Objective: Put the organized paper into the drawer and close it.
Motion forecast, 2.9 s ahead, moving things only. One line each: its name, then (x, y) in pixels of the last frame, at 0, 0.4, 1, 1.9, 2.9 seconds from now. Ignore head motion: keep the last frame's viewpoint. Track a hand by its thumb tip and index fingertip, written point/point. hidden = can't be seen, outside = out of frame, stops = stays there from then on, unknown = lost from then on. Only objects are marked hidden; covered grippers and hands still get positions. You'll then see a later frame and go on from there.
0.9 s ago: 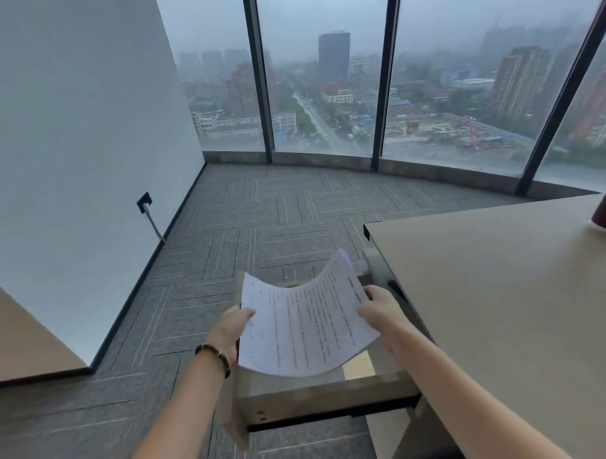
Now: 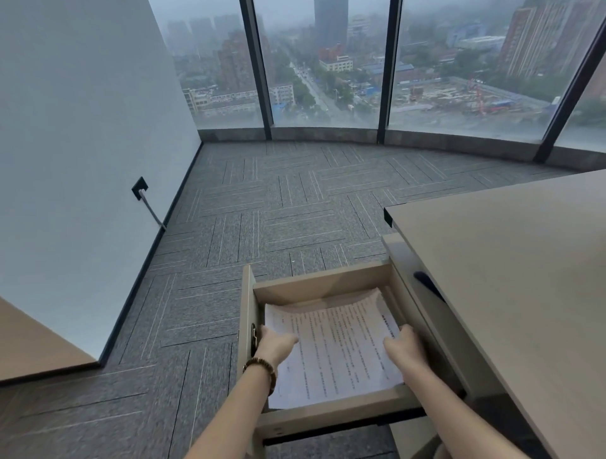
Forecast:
stack of printed white paper: (331, 350) (327, 354) (334, 363) (334, 363) hidden
light wooden drawer: (336, 348) (336, 348) (340, 344) (377, 341) (405, 339)
left hand: (296, 339)/(261, 328) (299, 332)/(281, 313) (255, 317)/(243, 316) (317, 319)/(324, 318) (401, 304)/(400, 306)
right hand: (390, 344)/(392, 336) (379, 333)/(386, 327) (409, 278)/(401, 266) (452, 267)/(449, 261) (450, 265)/(447, 252)

